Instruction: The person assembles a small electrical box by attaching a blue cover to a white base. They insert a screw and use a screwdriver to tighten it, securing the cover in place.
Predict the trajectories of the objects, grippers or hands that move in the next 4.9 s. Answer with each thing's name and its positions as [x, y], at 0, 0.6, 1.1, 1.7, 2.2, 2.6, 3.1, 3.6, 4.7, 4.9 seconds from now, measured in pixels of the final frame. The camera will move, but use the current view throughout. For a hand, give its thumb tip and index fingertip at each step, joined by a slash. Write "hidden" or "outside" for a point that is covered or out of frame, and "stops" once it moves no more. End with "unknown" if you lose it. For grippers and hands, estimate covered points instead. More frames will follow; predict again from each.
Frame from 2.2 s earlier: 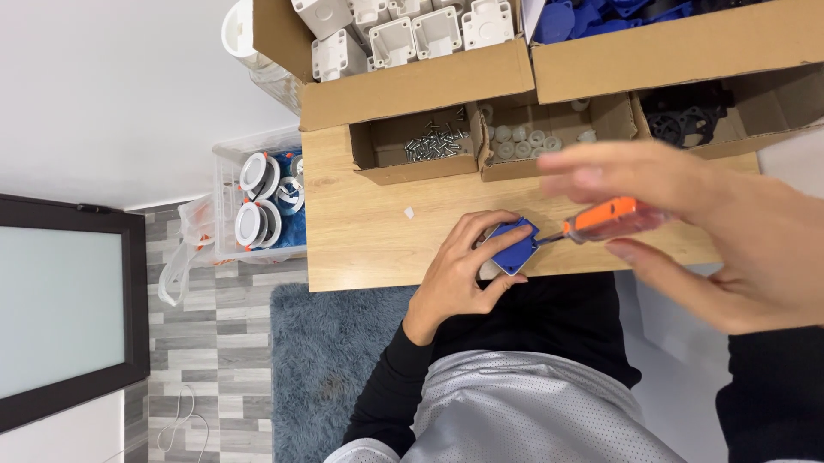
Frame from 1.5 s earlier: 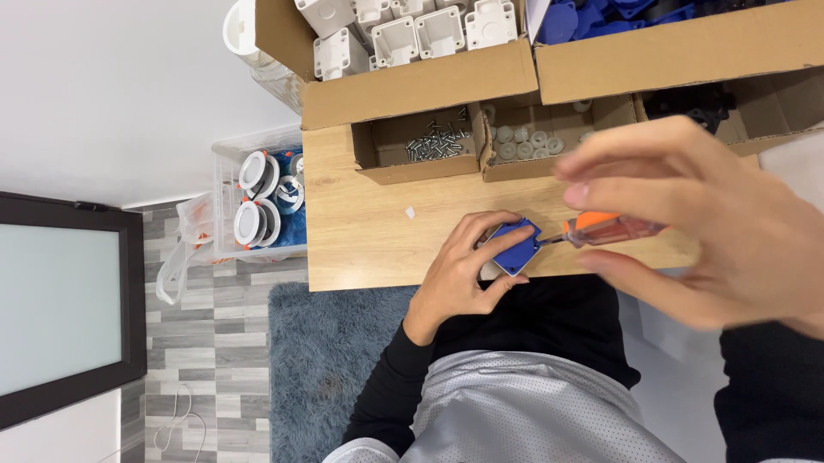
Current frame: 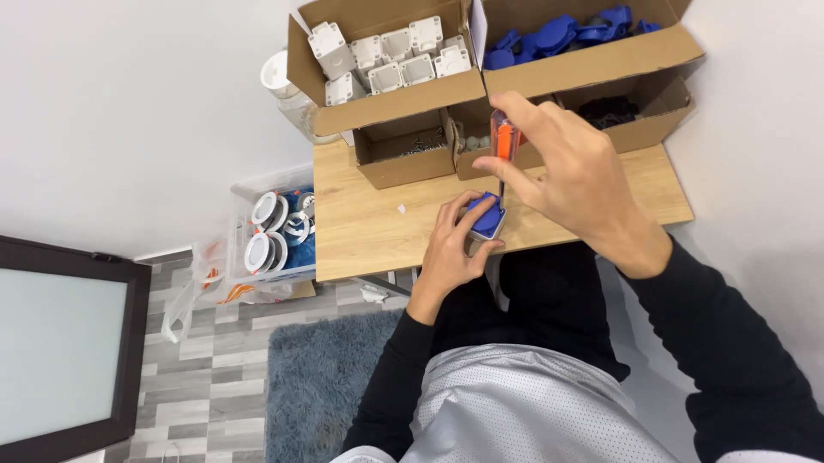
orange-handled screwdriver: [503, 148] [566, 149] [516, 130] [473, 121] [482, 121] [553, 133] [587, 185] [598, 189] [577, 171] [573, 177]
small silver screw: hidden hidden hidden hidden hidden [430, 136] [438, 196] [450, 209] [499, 200] [498, 200]
left hand: [502, 241]/[492, 200] [504, 241]/[488, 204] [481, 238]/[483, 195] [485, 224]/[486, 192] [498, 224]/[483, 183] [467, 213]/[451, 179] [445, 200]/[437, 183] [450, 205]/[450, 194] [501, 226]/[486, 183] [502, 226]/[486, 183]
right hand: [475, 160]/[495, 110] [572, 143]/[635, 104] [532, 139]/[572, 109] [481, 133]/[495, 106] [491, 131]/[512, 113] [580, 128]/[592, 121] [633, 177]/[629, 172] [641, 178]/[631, 172] [596, 168]/[576, 150] [585, 182]/[572, 155]

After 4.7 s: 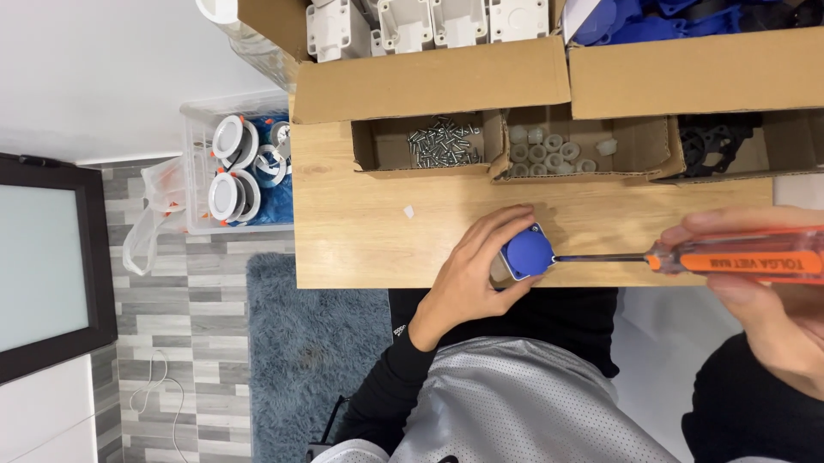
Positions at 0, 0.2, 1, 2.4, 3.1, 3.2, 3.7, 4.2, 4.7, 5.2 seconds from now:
orange-handled screwdriver: [682, 258] [674, 268] [672, 262] [653, 270] [653, 267] [648, 269] [648, 277] [649, 279] [638, 266] [648, 277]
right hand: [718, 273]/[688, 220] [692, 284]/[682, 233] [723, 263]/[647, 225] [618, 268]/[697, 249] [639, 299]/[666, 246] [621, 283]/[665, 235] [702, 307]/[640, 277] [624, 318]/[674, 261] [650, 316]/[636, 269] [627, 301]/[662, 269]

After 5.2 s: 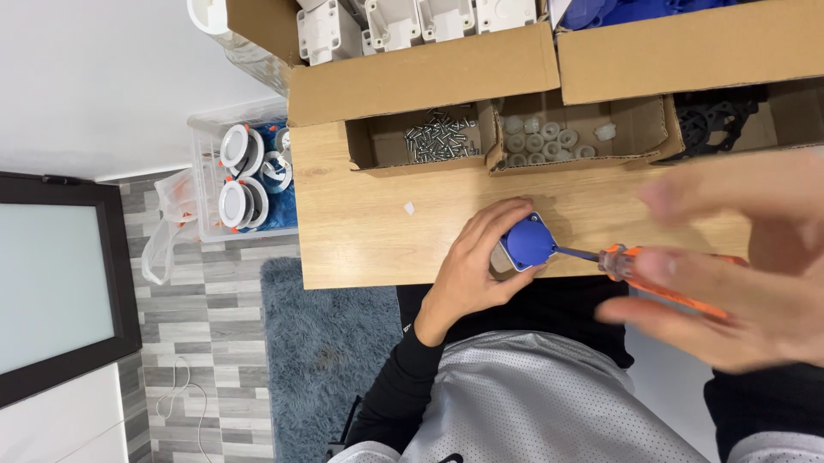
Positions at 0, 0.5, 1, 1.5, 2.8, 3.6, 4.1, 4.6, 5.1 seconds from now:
orange-handled screwdriver: [636, 268] [631, 280] [633, 261] [628, 273] [655, 285] [620, 227] [723, 276] [577, 152] [523, 125]
white electrical box with blue cover: [525, 243] [524, 243] [524, 242] [524, 246] [530, 257] [525, 229] [521, 226] [518, 226] [514, 222]
left hand: [544, 267]/[531, 210] [544, 268]/[530, 209] [544, 267]/[530, 208] [546, 269]/[529, 211] [539, 286]/[532, 222] [530, 254]/[532, 210] [531, 253]/[531, 211] [515, 245]/[515, 211] [533, 243]/[517, 205]
right hand: [619, 293]/[646, 259] [637, 303]/[632, 288] [628, 298]/[637, 258] [617, 293]/[629, 288] [601, 285]/[634, 242] [589, 256]/[634, 209] [679, 265]/[733, 285] [593, 164]/[602, 129] [525, 143]/[559, 143]

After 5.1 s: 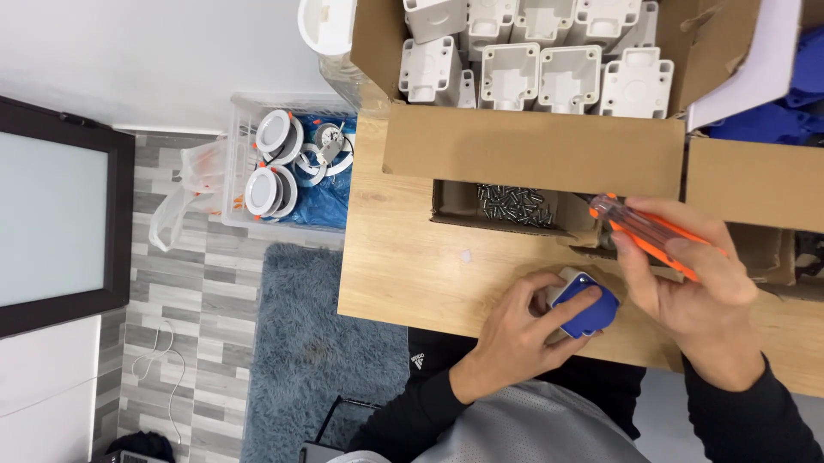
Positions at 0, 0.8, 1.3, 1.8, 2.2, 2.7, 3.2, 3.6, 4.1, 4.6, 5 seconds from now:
orange-handled screwdriver: [626, 220] [734, 357] [723, 373] [726, 362] [746, 361] [817, 364] [811, 353] [766, 339] [799, 368] [773, 361] [792, 393]
small silver screw: hidden [517, 264] [517, 317] [528, 322] [547, 348] [651, 350] [678, 355] [665, 343] [704, 368] [692, 358] [703, 364]
left hand: [596, 329]/[593, 292] [506, 307]/[506, 272] [521, 321]/[521, 312] [529, 330]/[528, 321] [553, 355]/[553, 353] [616, 377]/[604, 301] [608, 357]/[605, 296] stops
right hand: [622, 237]/[665, 252] [796, 387]/outside [787, 402]/outside [786, 393]/[810, 366] [821, 373]/[813, 352] [814, 357]/outside [788, 359]/outside [706, 340]/[815, 293] [796, 377]/[814, 325] [691, 354]/[780, 324] outside/[776, 377]

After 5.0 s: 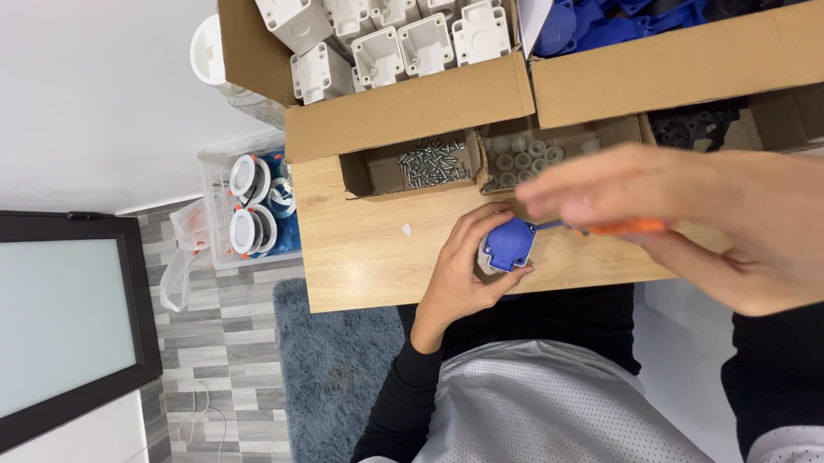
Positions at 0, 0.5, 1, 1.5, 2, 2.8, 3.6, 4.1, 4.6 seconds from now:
orange-handled screwdriver: [600, 225] [587, 221] [601, 240] [587, 221] [593, 242] [604, 220] [591, 231] [587, 238] [606, 232]
right hand: [644, 214]/[560, 208] [531, 238]/[569, 176] [643, 242]/[562, 242] [523, 225]/[573, 176] [648, 236]/[568, 220] [652, 227]/[570, 234] [605, 273]/[552, 242] [548, 246]/[575, 218] [633, 251]/[569, 252]

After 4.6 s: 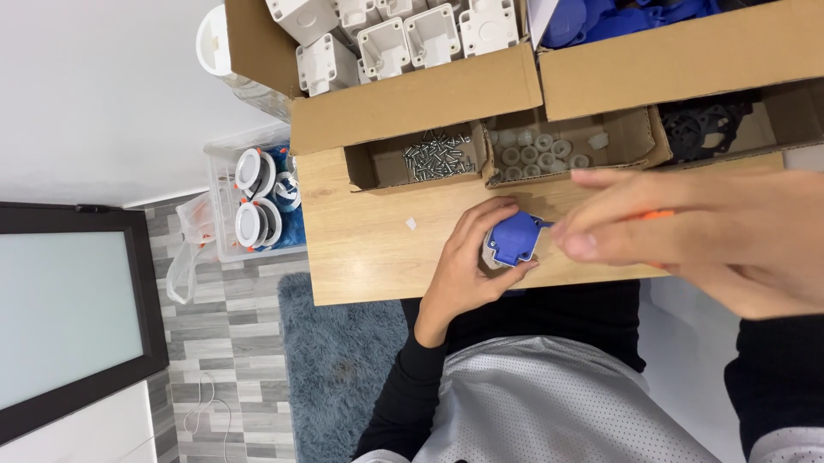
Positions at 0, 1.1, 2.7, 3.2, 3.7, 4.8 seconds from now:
orange-handled screwdriver: [612, 225] [606, 217] [656, 213] [619, 185] [575, 151] [571, 158]
left hand: [537, 264]/[516, 209] [538, 265]/[517, 210] [537, 264]/[511, 216] [531, 254]/[515, 208] [517, 269]/[501, 207] [523, 270]/[486, 215]
right hand: [638, 245]/[573, 245] [562, 237]/[583, 217] [674, 231]/[668, 180] unknown

